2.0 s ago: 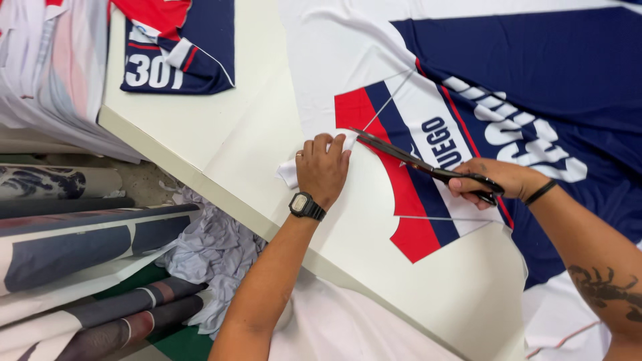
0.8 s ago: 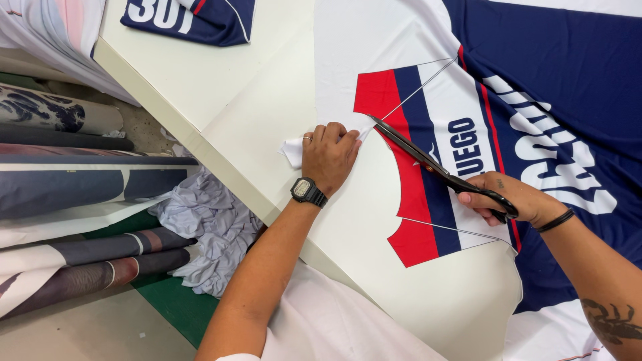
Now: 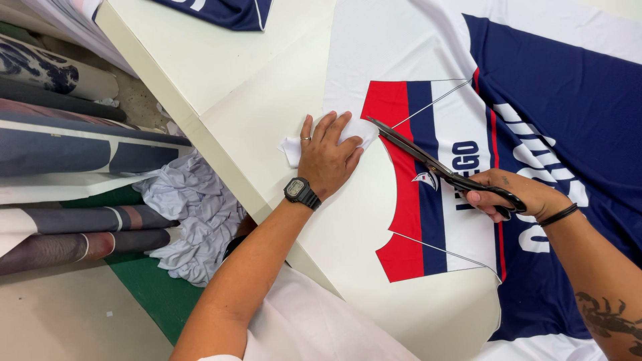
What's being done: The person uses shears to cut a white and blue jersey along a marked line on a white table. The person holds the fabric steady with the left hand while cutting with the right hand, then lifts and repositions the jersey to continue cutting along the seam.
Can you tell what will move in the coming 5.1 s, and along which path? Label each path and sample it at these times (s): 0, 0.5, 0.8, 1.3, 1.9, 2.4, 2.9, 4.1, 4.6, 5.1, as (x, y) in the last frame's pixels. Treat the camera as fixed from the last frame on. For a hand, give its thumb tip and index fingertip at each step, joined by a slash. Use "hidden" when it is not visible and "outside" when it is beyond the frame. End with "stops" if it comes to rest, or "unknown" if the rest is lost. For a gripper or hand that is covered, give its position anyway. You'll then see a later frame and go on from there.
black-handled shears: (449, 178) (449, 176) (455, 165) (457, 153) (452, 151) (451, 149) (397, 209) (349, 170) (356, 156) (356, 150)
navy, white and red LUEGO jersey panel: (527, 170) (523, 174) (531, 175) (534, 176) (530, 179) (531, 180) (528, 169) (509, 125) (516, 117) (521, 106)
left hand: (359, 150)/(358, 144) (360, 152)/(358, 149) (360, 154)/(358, 149) (359, 154)/(356, 150) (356, 154)/(355, 150) (358, 155)/(355, 151) (307, 83)/(295, 59) (343, 109)/(344, 96) (345, 104)/(345, 91) (345, 101)/(345, 88)
right hand: (463, 195)/(478, 207) (459, 196)/(483, 204) (471, 188)/(492, 192) (477, 173)/(495, 179) (471, 168)/(494, 173) (473, 172)/(494, 174) (399, 227)/(404, 249) (333, 184)/(330, 211) (349, 169)/(341, 196) (343, 160)/(341, 189)

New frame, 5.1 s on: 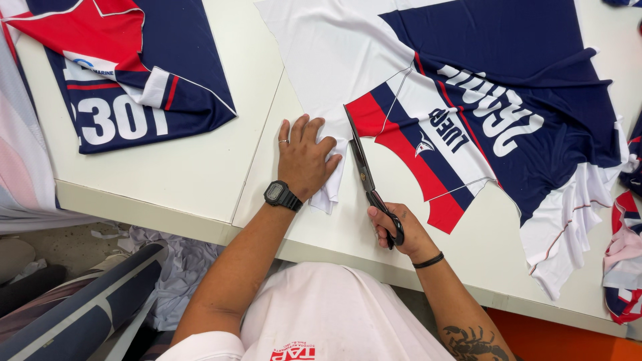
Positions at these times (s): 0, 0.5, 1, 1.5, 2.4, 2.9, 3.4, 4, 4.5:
black-handled shears: (370, 191) (366, 184) (404, 214) (417, 236) (568, 84) (534, 138) (500, 217) (405, 281) (413, 274)
navy, white and red LUEGO jersey panel: (480, 105) (483, 114) (496, 122) (485, 139) (493, 151) (538, 75) (530, 80) (482, 99) (490, 96)
left hand: (337, 158)/(330, 148) (337, 159)/(330, 149) (264, 20)/outside (273, 169)/(280, 145) (423, 58)/(408, 13) (406, 45)/outside (370, 244)/(375, 211) (369, 236)/(373, 200) (369, 236)/(372, 200)
right hand: (369, 206)/(378, 226) (366, 197)/(372, 218) (386, 242)/(401, 238) (403, 268)/(432, 255) (546, 117)/(576, 112) (517, 173)/(557, 156) (473, 258)/(475, 252) (404, 311)/(394, 320) (413, 296)/(404, 310)

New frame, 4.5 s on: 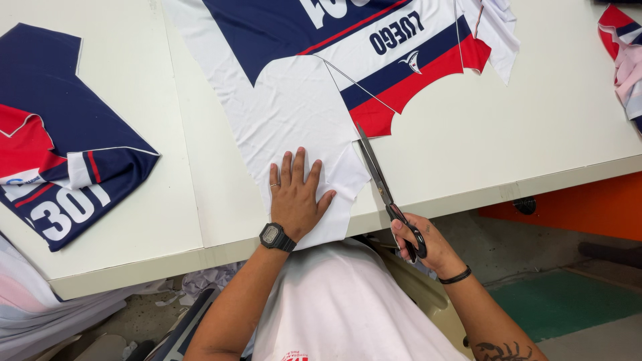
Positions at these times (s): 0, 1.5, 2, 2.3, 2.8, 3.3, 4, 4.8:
black-handled shears: (388, 201) (382, 182) (377, 166) (378, 168) (367, 146) (364, 143) (358, 135) (357, 128)
navy, white and red LUEGO jersey panel: (351, 15) outside outside outside outside outside outside hidden
right hand: (394, 219)/(397, 234) (391, 195)/(392, 214) (385, 180)/(389, 199) (381, 184)/(391, 201) (376, 160)/(381, 180) (373, 155)/(377, 176) (363, 146)/(375, 165) (359, 141)/(375, 157)

